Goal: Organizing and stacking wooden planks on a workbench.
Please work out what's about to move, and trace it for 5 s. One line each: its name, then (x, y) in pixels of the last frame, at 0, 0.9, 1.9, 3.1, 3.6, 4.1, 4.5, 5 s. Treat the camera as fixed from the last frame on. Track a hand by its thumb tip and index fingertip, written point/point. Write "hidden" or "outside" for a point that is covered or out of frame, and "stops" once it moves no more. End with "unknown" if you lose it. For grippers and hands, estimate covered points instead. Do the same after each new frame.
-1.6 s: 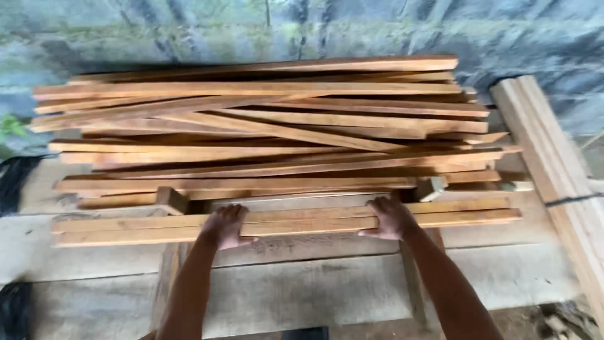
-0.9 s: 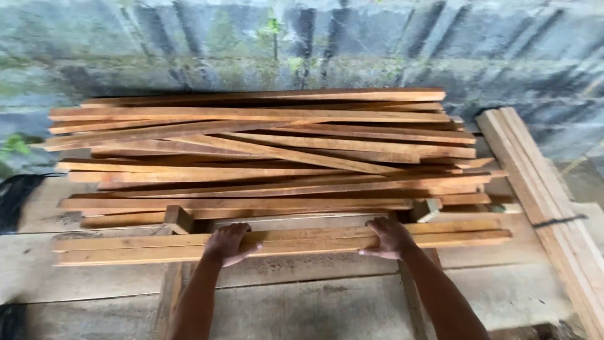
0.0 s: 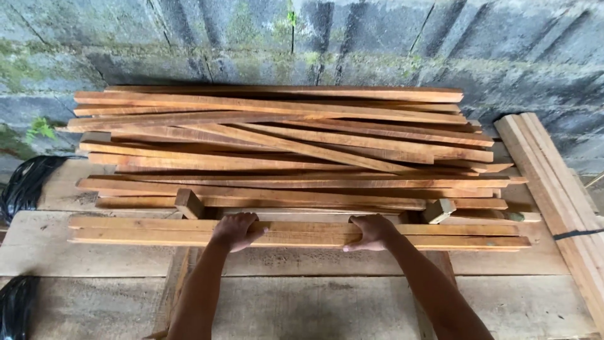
left hand: (261, 233)/(253, 226) (273, 222)/(260, 230) (284, 215)/(276, 224) (253, 217)/(245, 225) stops
right hand: (347, 251)/(351, 225) (348, 250)/(353, 228) (322, 244)/(331, 220) (363, 215)/(375, 227) (361, 211)/(375, 226) (339, 212)/(350, 227) stops

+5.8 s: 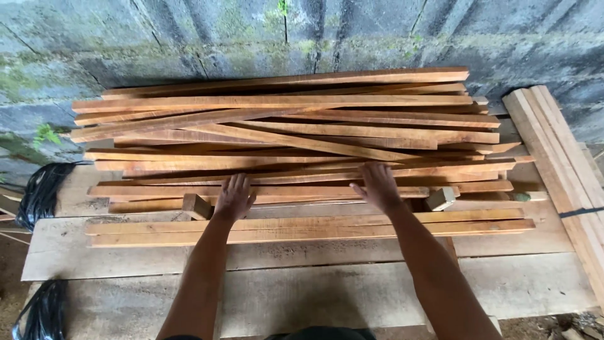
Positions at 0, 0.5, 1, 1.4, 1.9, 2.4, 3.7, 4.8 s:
long reddish-brown wooden plank: (311, 177) (309, 172) (310, 170) (309, 167) (293, 179) (300, 194) (303, 218) (294, 219)
left hand: (254, 193)/(247, 182) (262, 179)/(252, 171) (266, 180)/(254, 170) (267, 173)/(255, 168) (259, 190)/(248, 166) (253, 193)/(240, 191) (261, 230)/(250, 217) (259, 231)/(249, 216)
right hand: (352, 183)/(361, 167) (347, 179)/(358, 165) (344, 177)/(356, 163) (360, 176)/(370, 177) (363, 188)/(374, 173) (381, 188)/(388, 186) (349, 230)/(362, 215) (342, 230)/(358, 219)

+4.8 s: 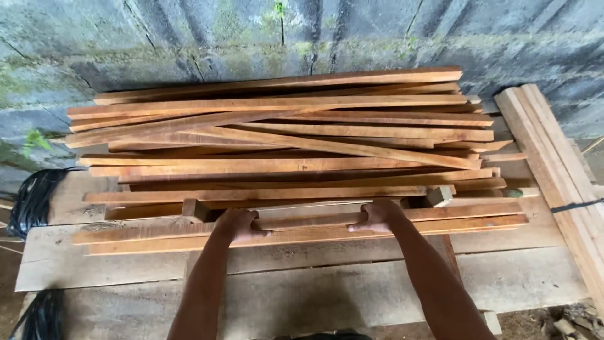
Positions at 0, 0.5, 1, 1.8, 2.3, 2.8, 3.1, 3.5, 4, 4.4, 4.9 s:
long reddish-brown wooden plank: (302, 223) (303, 223) (305, 222) (306, 221) (307, 260) (310, 258) (310, 250) stops
left hand: (268, 236)/(256, 221) (266, 238)/(255, 224) (269, 239)/(256, 224) (269, 233)/(253, 220) (275, 271)/(257, 257) (274, 271)/(257, 255) (252, 253)/(234, 243) (251, 240)/(244, 225) (249, 235)/(250, 218) (266, 247)/(250, 223) (270, 249)/(257, 220)
right hand: (352, 232)/(366, 219) (351, 232)/(366, 220) (357, 225)/(368, 215) (354, 226)/(371, 210) (361, 265)/(377, 248) (362, 266)/(371, 240) (363, 254)/(382, 227) (363, 239)/(378, 220) (362, 232)/(376, 215) (360, 244)/(373, 216) (362, 242)/(370, 217)

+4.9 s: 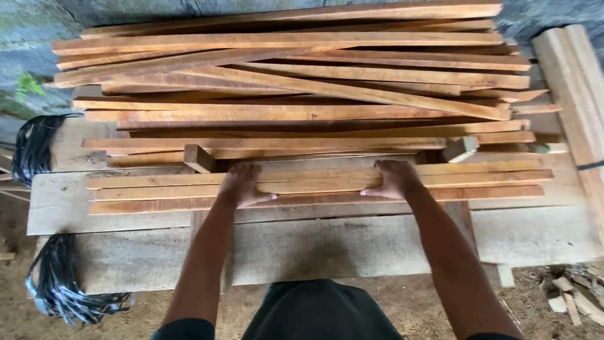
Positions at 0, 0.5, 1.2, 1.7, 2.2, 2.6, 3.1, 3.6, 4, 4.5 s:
pair of light wooden planks: (319, 181) (320, 184) (314, 180) (318, 179) (316, 181) (310, 182) (308, 184) stops
left hand: (273, 199)/(260, 170) (267, 194)/(260, 178) (266, 187)/(258, 173) stops

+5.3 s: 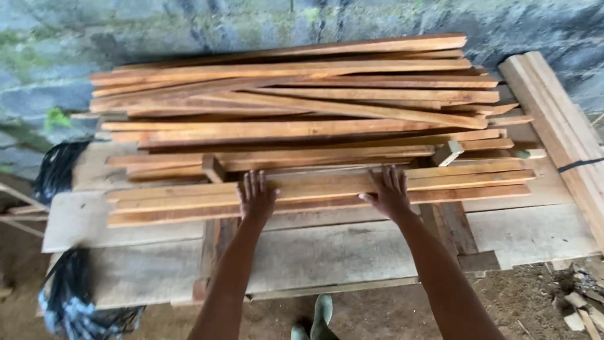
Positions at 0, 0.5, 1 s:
left hand: (277, 192)/(263, 172) (282, 213)/(264, 183) (282, 213)/(266, 185)
right hand: (362, 197)/(367, 170) (352, 208)/(371, 175) (354, 207)/(372, 175)

